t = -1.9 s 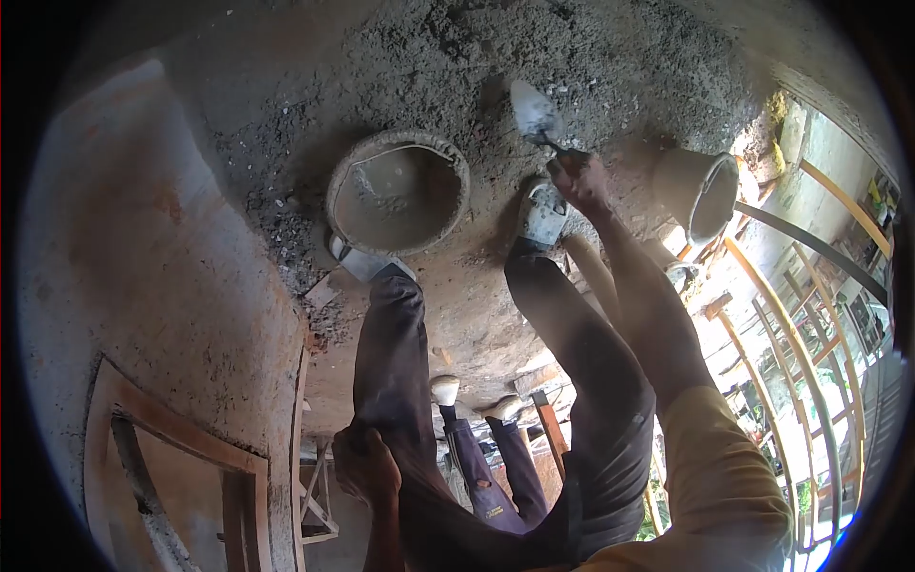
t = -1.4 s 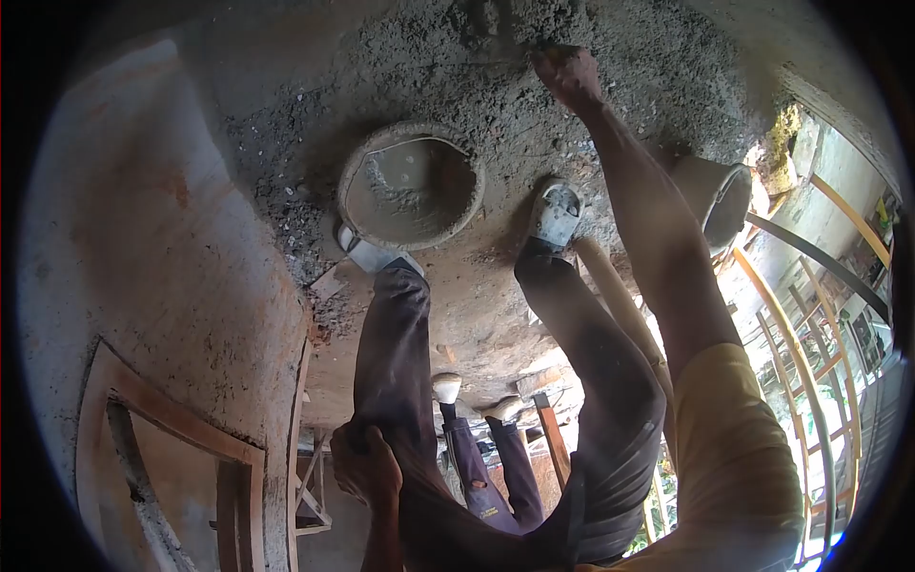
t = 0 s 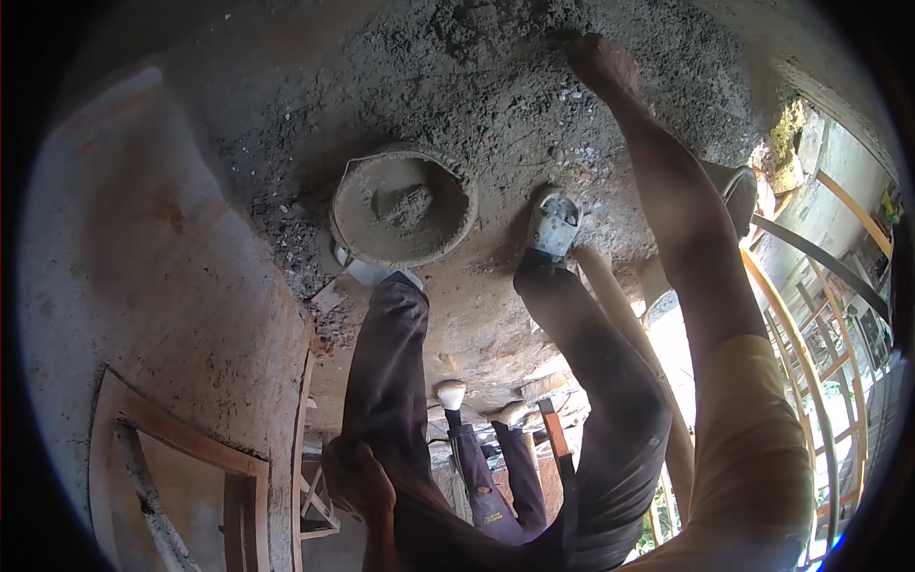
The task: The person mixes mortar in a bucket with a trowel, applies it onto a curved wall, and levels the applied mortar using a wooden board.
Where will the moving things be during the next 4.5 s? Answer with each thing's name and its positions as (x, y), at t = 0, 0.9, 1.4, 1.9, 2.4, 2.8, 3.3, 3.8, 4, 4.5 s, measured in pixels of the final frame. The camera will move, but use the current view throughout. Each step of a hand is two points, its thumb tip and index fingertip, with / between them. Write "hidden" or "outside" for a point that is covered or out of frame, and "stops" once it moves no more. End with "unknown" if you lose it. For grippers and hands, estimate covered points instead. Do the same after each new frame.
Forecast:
metal trowel with wooden handle: (526, 36) (421, 243) (483, 110) (485, 80) (524, 38) (431, 230) (563, 78) (479, 9) (477, 9) (417, 229)
left hand: (360, 450)/(344, 444) (374, 447)/(369, 450) (362, 442)/(354, 440) (361, 448)/(350, 446) (373, 448)/(364, 450) (379, 444)/(373, 451) (365, 443)/(357, 444) (351, 443)/(343, 443) (357, 443)/(350, 445) (364, 441)/(359, 447)
right hand: (577, 42)/(575, 44) (456, 280)/(462, 268) (528, 124)/(536, 129) (528, 89)/(539, 100) (557, 71)/(566, 76) (489, 233)/(502, 222) (569, 136)/(579, 136) (494, 21)/(501, 12) (499, 44)/(507, 31) (475, 261)/(480, 247)

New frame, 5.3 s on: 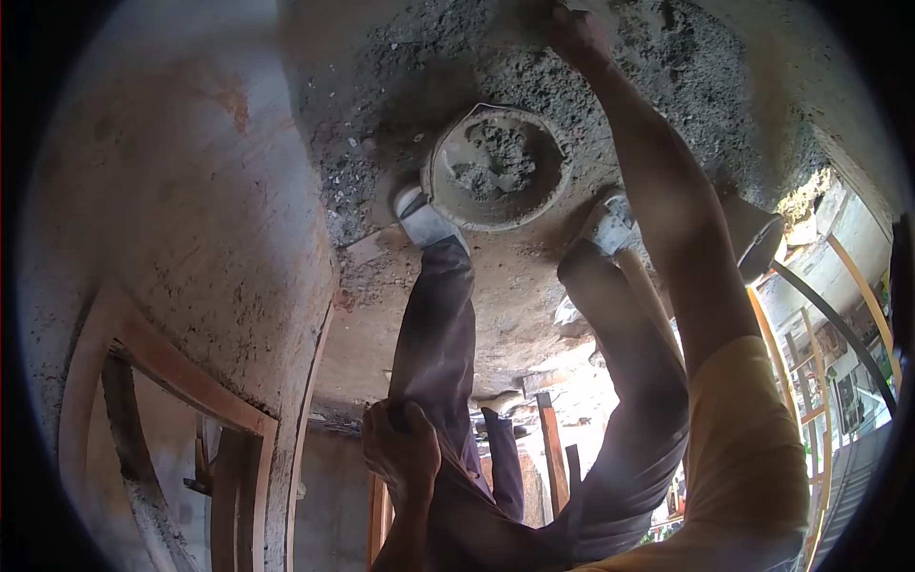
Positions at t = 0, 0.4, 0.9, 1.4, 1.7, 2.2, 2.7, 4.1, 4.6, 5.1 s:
metal trowel with wooden handle: (532, 17) (579, 101) (563, 190) (648, 98) (673, 57) (671, 36) (637, 32) (513, 201) stops
left hand: (409, 407)/(395, 407) (420, 411)/(409, 416) (433, 414)/(419, 420) (419, 404)/(408, 411) (415, 403)/(399, 408) (415, 398)/(396, 404) (404, 402)/(386, 409) (424, 432)/(405, 425) (466, 561)/(461, 533) unknown
right hand: (547, 35)/(557, 35) (577, 146)/(580, 135) (591, 268)/(600, 253) (619, 121)/(618, 141) (645, 80)/(647, 94) (650, 63)/(654, 64) (608, 61)/(612, 70) (544, 310)/(561, 278) (709, 434)/(705, 434) (707, 552)/(692, 547)

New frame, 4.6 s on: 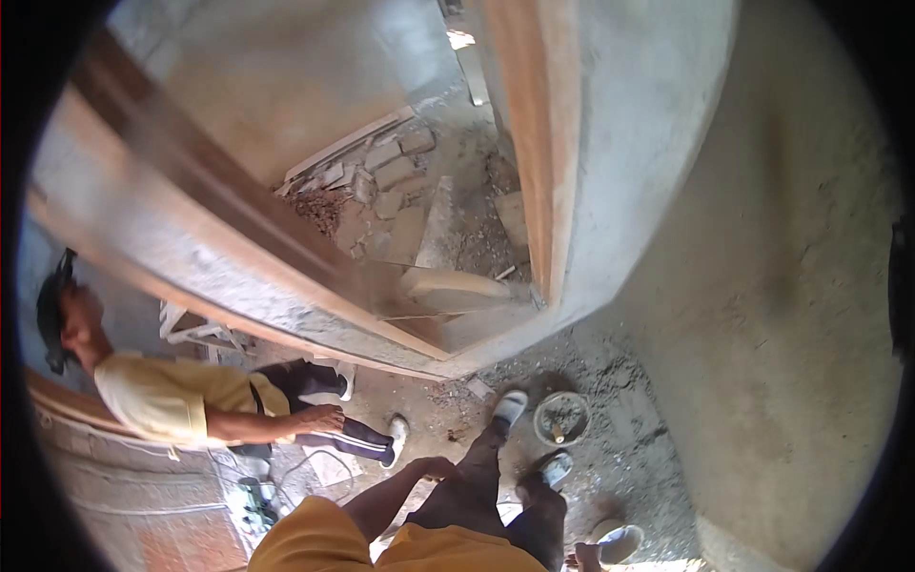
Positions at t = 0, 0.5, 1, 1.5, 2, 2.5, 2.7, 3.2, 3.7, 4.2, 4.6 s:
grey water bucket: (615, 542) (615, 542) (615, 542) (615, 542) (615, 542) (617, 543) (615, 531) (588, 483) (552, 444) (551, 446) (560, 448)
left hand: (462, 480)/(459, 475) (144, 478)/(175, 514) (116, 414)/(109, 450) (252, 460)/(342, 554) (493, 469)/(490, 458) (499, 457)/(488, 447) (495, 452)/(488, 439) (572, 419)/(568, 420) (492, 429)/(485, 423) (483, 448)/(472, 437) (481, 449)/(473, 441)
right hand: (581, 537)/(575, 543) (610, 496)/(601, 499) (563, 517)/(554, 520) (550, 547)/(544, 546) (596, 526)/(596, 522) (606, 528)/(604, 533) (601, 524)/(598, 528) (562, 500)/(566, 497) (538, 464)/(538, 463) (538, 467)/(538, 466) (545, 470)/(545, 471)

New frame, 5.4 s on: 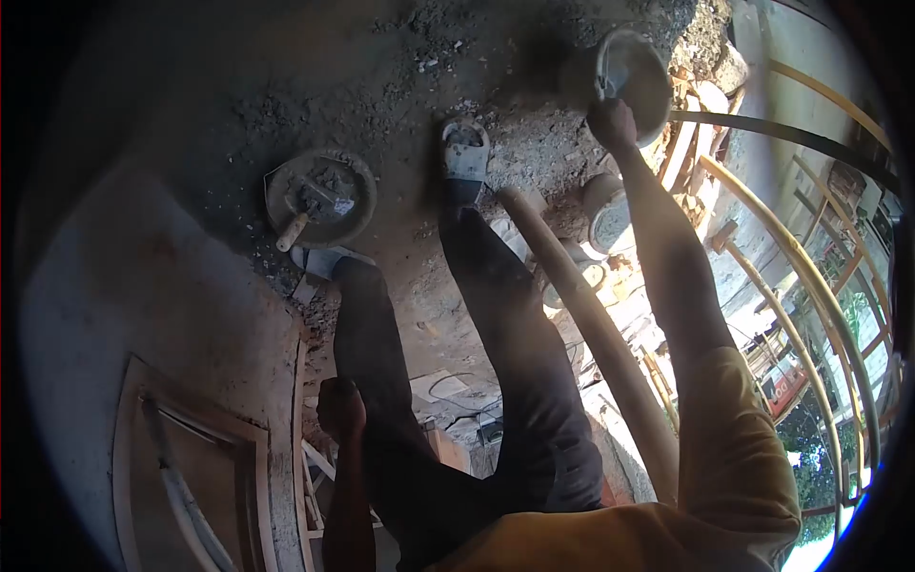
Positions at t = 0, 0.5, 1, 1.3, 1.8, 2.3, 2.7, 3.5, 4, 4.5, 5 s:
metal trowel with wooden handle: (302, 219) (302, 219) (315, 212) (341, 193) (336, 192) (319, 187) (308, 171) (243, 145) (295, 120) (247, 143) (264, 127)
left hand: (346, 377)/(339, 385) (337, 381)/(337, 394) (331, 397)/(332, 402) (325, 401)/(325, 402) (281, 231)/(282, 233) (275, 226)/(283, 235) (277, 263)/(287, 259) (317, 271)/(328, 266) (297, 267)/(311, 263) (295, 266)/(306, 261) (287, 266)/(301, 259)
right hand: (594, 108)/(597, 110) (405, 206)/(421, 188) (326, 248)/(334, 244) (365, 228)/(374, 221) (326, 232)/(339, 234) (308, 226)/(318, 222) (330, 214)/(334, 205) (248, 161)/(267, 162) (300, 144)/(327, 141) (245, 146)/(267, 145) (282, 145)/(288, 136)

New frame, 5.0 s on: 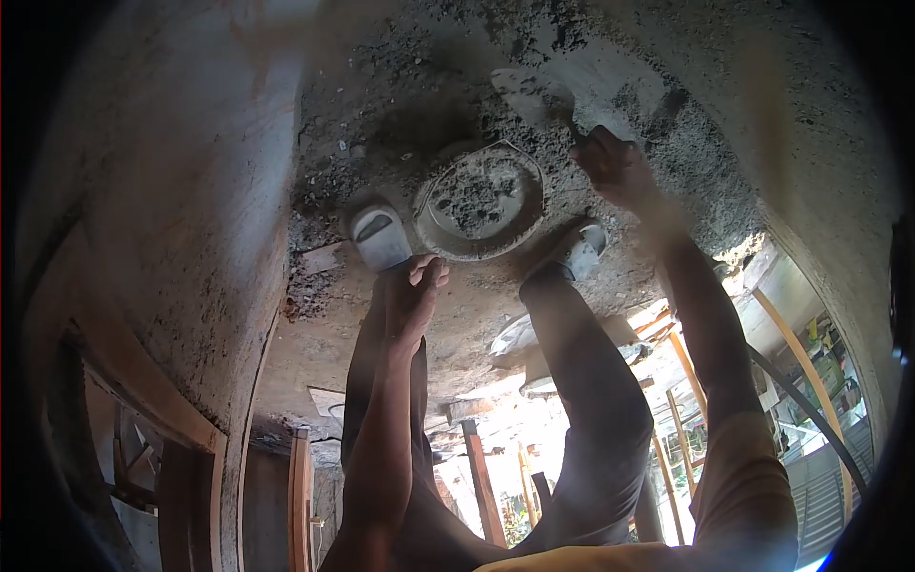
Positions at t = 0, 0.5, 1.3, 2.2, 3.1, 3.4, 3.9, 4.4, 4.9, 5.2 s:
metal trowel with wooden handle: (540, 100) (519, 14) (509, 177) (554, 26) (604, 31) (589, 61) (526, 181) (487, 225) (514, 191) (522, 189)
mortar bucket with wire handle: (479, 200) (479, 200) (479, 200) (479, 200) (479, 200) (479, 200) (481, 205) (482, 199) (494, 198) (500, 203)
left hand: (438, 259)/(439, 257) (437, 242)/(437, 243) (427, 239)/(429, 241) (436, 231)/(433, 236) (437, 222)/(432, 228) (424, 237)/(422, 237) (422, 205)/(407, 198) (423, 198)/(416, 203) (443, 190)/(434, 201) (455, 188)/(443, 201)
right hand: (574, 154)/(577, 151) (540, 20)/(537, 14) (563, 204)/(575, 198) (590, 46)/(596, 52) (625, 47)/(623, 42) (623, 97)/(625, 102) (562, 240)/(567, 234) (500, 271)/(505, 266) (515, 240)/(518, 231) (528, 245)/(534, 244)

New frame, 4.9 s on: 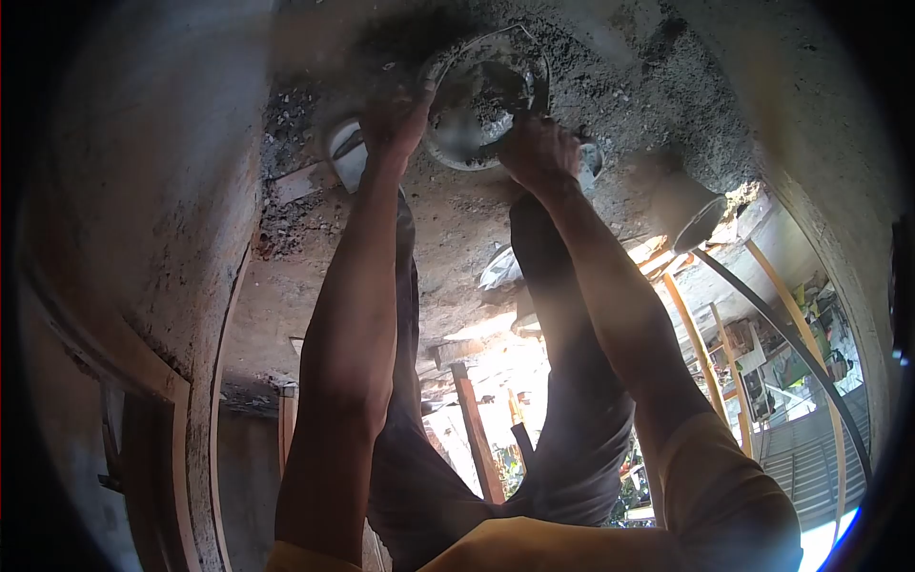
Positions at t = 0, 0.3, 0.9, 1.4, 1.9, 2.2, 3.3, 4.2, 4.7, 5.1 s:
metal trowel with wooden handle: (508, 89) (518, 82) (524, 104) (507, 110) (472, 102) (458, 133) (503, 95) (542, 103) (492, 124) (466, 146)
left hand: (430, 82)/(419, 99) (444, 75)/(429, 95) (361, 264)/(351, 250) (380, 276)/(358, 254) (416, 85)/(405, 91) (424, 95)/(412, 108) (424, 104)/(413, 108) (443, 103)/(431, 111) (434, 98)/(421, 101) (438, 95)/(416, 100)
right hand: (510, 139)/(512, 132) (525, 140)/(532, 142) (587, 173)/(587, 155) (551, 134)/(554, 119) (492, 132)/(499, 139) (470, 138)/(474, 159) (511, 149)/(505, 146) (548, 143)/(552, 143) (490, 161)/(492, 161) (485, 174)/(486, 172)

